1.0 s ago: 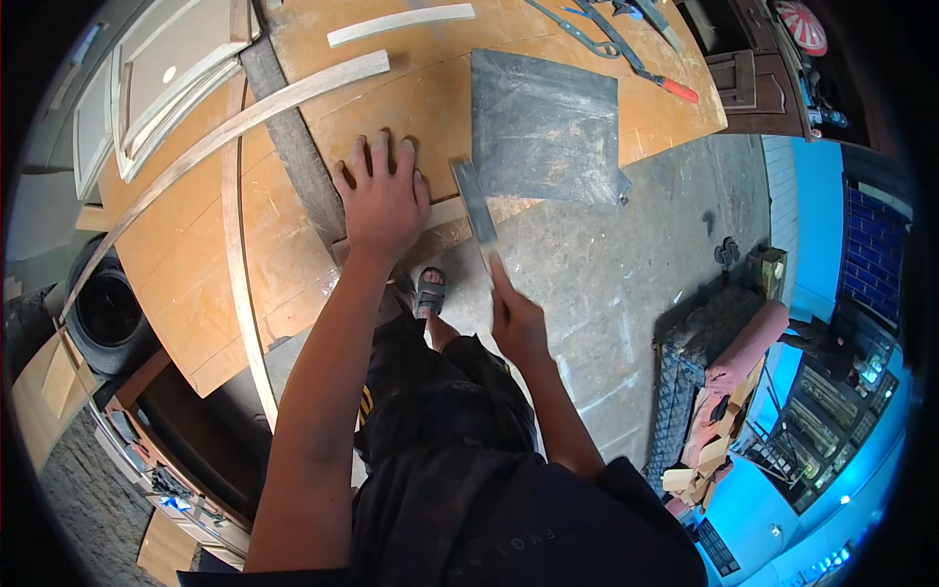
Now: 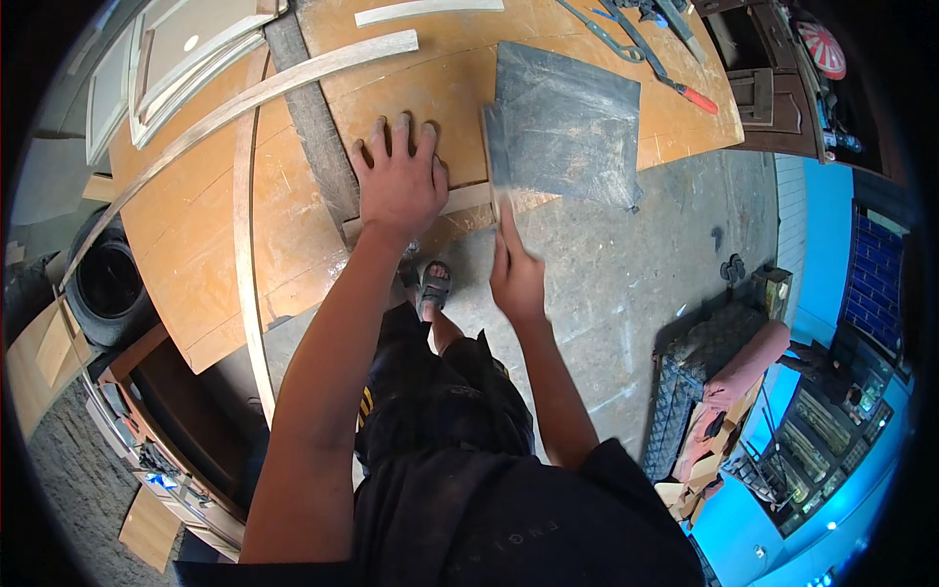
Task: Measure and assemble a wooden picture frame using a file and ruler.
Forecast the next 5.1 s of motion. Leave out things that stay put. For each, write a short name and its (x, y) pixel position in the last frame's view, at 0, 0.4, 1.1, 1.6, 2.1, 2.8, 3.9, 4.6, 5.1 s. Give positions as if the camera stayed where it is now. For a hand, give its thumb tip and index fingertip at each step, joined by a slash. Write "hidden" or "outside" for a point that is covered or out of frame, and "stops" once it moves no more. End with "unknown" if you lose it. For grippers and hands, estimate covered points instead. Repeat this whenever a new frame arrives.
flat file with wooden handle: (500, 182) (517, 267) (502, 258) (501, 277) (507, 282) (494, 165) (507, 258) (501, 184) (485, 167)
right hand: (498, 248)/(508, 207) (520, 315)/(523, 283) (499, 302)/(506, 268) (496, 310)/(503, 275) (500, 320)/(509, 286) (496, 231)/(503, 191) (504, 301)/(509, 267) (494, 256)/(500, 216) (482, 248)/(488, 208)

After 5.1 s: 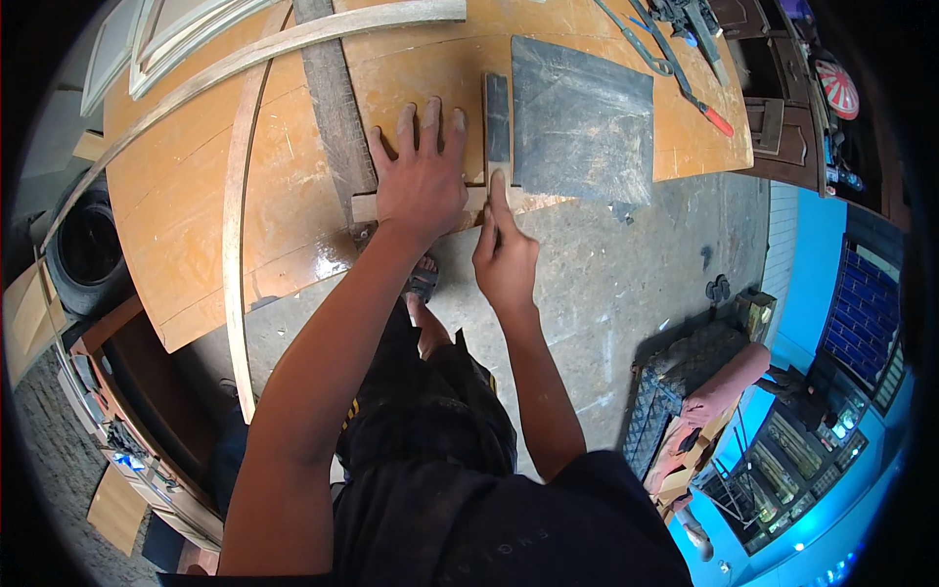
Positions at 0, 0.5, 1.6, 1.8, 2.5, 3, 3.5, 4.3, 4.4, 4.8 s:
flat file with wooden handle: (499, 157) (497, 163) (490, 287) (499, 164) (487, 275) (496, 270) (516, 228) (515, 272) (512, 245) (562, 239)
right hand: (486, 241)/(498, 200) (484, 239)/(497, 196) (481, 321)/(488, 285) (484, 244)/(495, 202) (479, 306)/(485, 271) (487, 310)/(493, 277) (506, 277)/(516, 243) (503, 303)/(514, 272) (500, 287)/(510, 255) (545, 275)/(560, 248)

